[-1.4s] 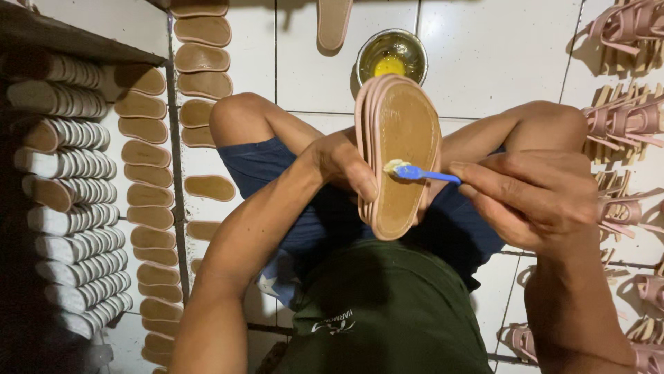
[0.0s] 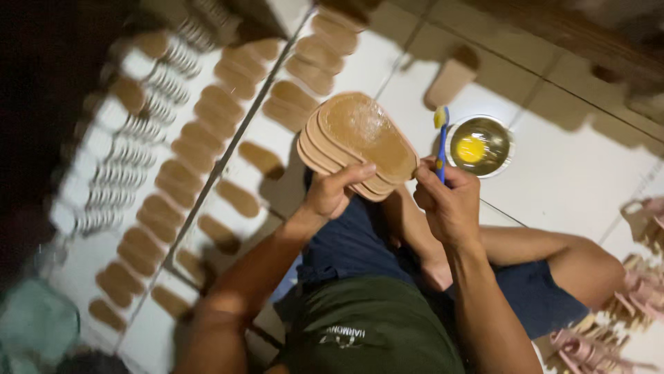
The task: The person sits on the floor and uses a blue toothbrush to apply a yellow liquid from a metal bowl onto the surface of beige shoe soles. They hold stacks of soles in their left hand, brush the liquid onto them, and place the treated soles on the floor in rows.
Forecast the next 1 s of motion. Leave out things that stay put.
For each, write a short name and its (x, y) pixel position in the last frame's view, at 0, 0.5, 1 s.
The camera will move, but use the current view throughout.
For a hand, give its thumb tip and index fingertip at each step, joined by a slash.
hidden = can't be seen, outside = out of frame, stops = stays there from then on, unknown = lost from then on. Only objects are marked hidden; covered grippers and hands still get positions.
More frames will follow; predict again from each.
blue toothbrush: (442, 145) (294, 114) (297, 125)
stack of beige shoe soles: (340, 156) (241, 173) (253, 172)
beige shoe sole: (367, 136) (264, 125) (270, 135)
left hand: (367, 169)/(374, 146) (249, 162)/(249, 155) (261, 163)/(262, 158)
right hand: (424, 172)/(419, 168) (288, 132)/(290, 137) (291, 139)/(292, 144)

